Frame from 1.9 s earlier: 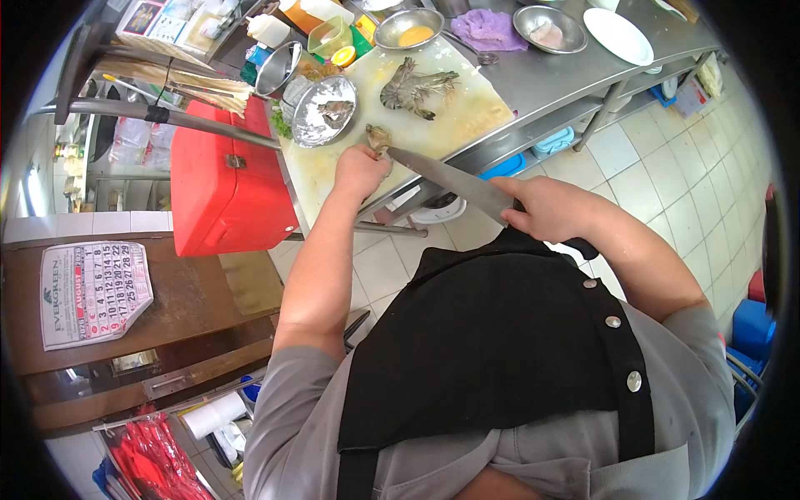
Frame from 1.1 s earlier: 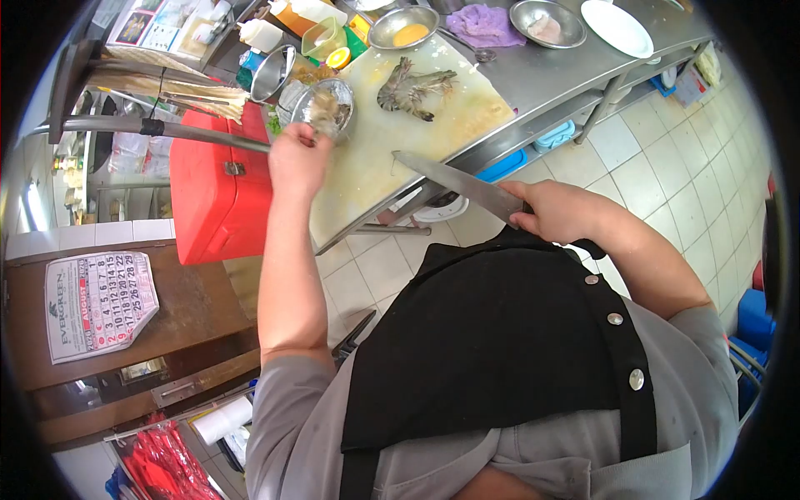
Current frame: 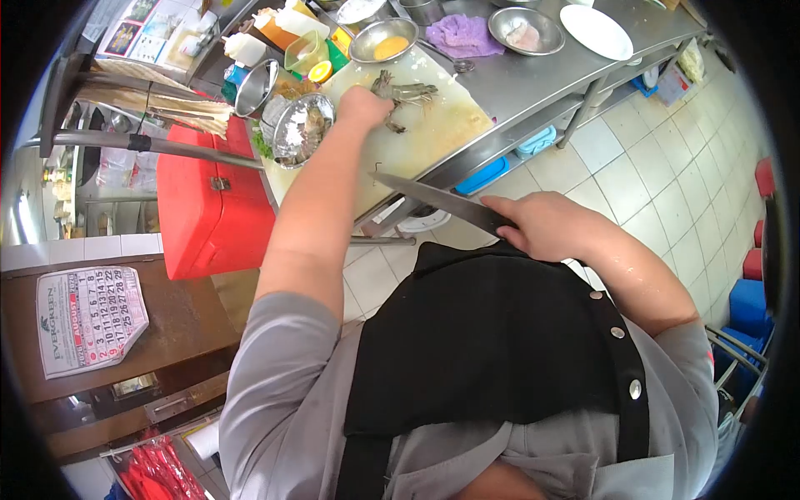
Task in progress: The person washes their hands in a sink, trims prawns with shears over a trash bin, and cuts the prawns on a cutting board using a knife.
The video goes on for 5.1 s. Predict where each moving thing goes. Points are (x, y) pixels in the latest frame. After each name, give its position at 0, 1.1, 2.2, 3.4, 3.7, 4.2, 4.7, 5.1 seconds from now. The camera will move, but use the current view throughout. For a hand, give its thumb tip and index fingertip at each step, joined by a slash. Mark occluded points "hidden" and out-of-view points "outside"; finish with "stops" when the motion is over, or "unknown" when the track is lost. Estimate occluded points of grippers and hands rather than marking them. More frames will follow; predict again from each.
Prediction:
large black-handled kitchen knife: (465, 210) (488, 197) (487, 196) (477, 190) (469, 203) (464, 196) stops
grey-green raw prawn: (405, 92) (381, 150) (385, 152) (377, 150) (372, 152) (367, 146) (365, 152) (362, 157)
left hand: (390, 105)/(370, 109) (385, 175)/(368, 161) (381, 173)/(373, 158) (370, 174)/(367, 169) (368, 171)/(364, 169) (368, 167)/(362, 167) (368, 172)/(361, 170) (365, 177)/(360, 176)
right hand: (506, 232)/(491, 204) (529, 220)/(512, 190) (531, 217)/(514, 189) (503, 205)/(489, 182) (491, 222)/(479, 192) (485, 213)/(472, 184) stops

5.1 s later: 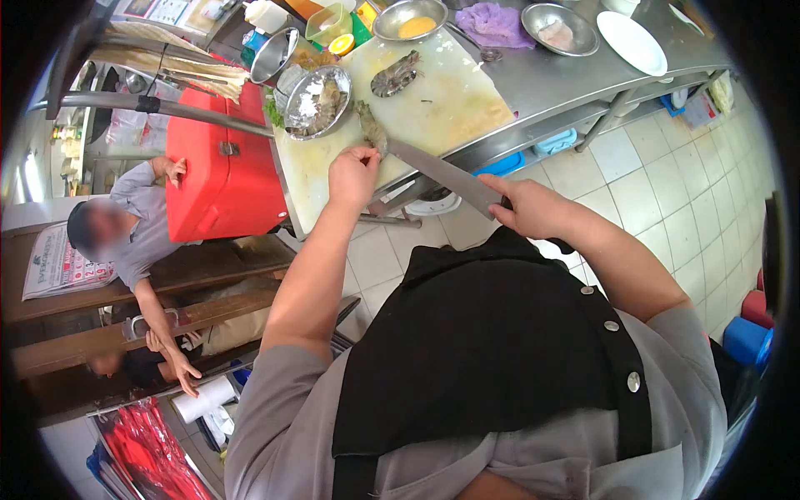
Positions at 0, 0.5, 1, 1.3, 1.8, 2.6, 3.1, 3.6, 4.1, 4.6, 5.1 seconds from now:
large black-handled kitchen knife: (474, 191) (472, 197) (469, 211) (467, 202) (514, 196) (534, 207) (527, 200) (512, 193) (513, 194) (535, 178) (518, 189)
grey-green raw prawn: (375, 135) (372, 136) (374, 140) (369, 137) (367, 150) (321, 101) stops
dark striped raw prawn: (394, 77) (394, 77) (394, 77) (394, 77) (394, 77) (406, 75) (403, 117) (403, 117) (405, 118) (411, 119) (412, 116)
left hand: (376, 156)/(371, 155) (375, 161)/(371, 162) (377, 160)/(374, 164) (381, 147)/(367, 155) (365, 151)/(365, 154) (391, 88)/(382, 84) (400, 142)/(391, 121) (397, 142)/(392, 125) (397, 141)/(392, 125) (399, 141)/(396, 125) (403, 141)/(398, 126)
right hand: (495, 210)/(484, 178) (490, 214)/(477, 186) (497, 236)/(487, 203) (500, 225)/(484, 189) (544, 230)/(532, 190) (557, 255)/(556, 217) (551, 233)/(540, 200) (534, 220)/(522, 193) (540, 219)/(523, 194) (555, 198)/(538, 178) (536, 212)/(517, 189)

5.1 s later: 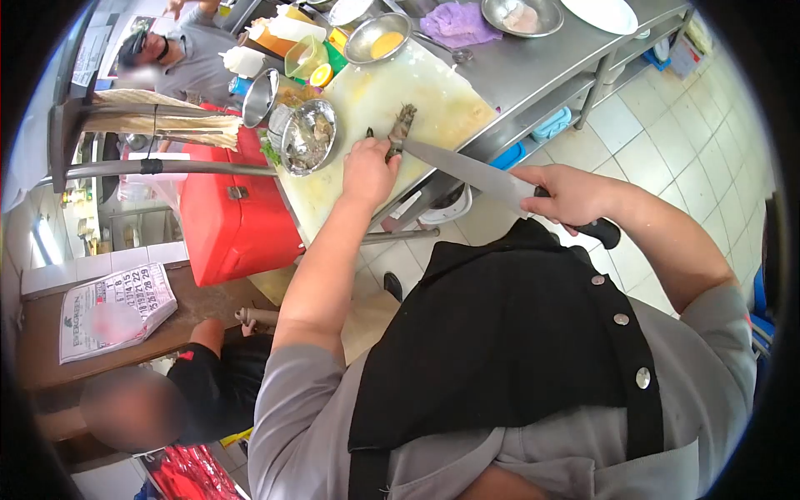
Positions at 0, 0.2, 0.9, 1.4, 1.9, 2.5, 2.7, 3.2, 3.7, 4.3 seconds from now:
large black-handled kitchen knife: (508, 187) (505, 189) (487, 202) (493, 202) (485, 198) (480, 207) (481, 204) (474, 212) (489, 206) (508, 177)
dark striped raw prawn: (398, 135) (395, 138) (388, 139) (385, 146) (381, 143) (379, 149) (379, 154) (375, 155) (374, 162) (318, 153)
left hand: (395, 160)/(387, 147) (393, 158)/(385, 147) (388, 158)/(382, 157) (385, 168)/(380, 167) (387, 156)/(383, 160) (384, 166)/(380, 165) (381, 175)/(377, 174) (382, 173)/(376, 175) (377, 161)/(374, 165) (323, 157)/(324, 157)
right hand: (528, 207)/(508, 187) (522, 206)/(503, 186) (509, 222)/(494, 195) (513, 224)/(501, 195) (509, 220)/(497, 185) (501, 233)/(491, 208) (504, 226)/(494, 201) (498, 234)/(488, 204) (523, 232)/(507, 189) (536, 205)/(519, 167)

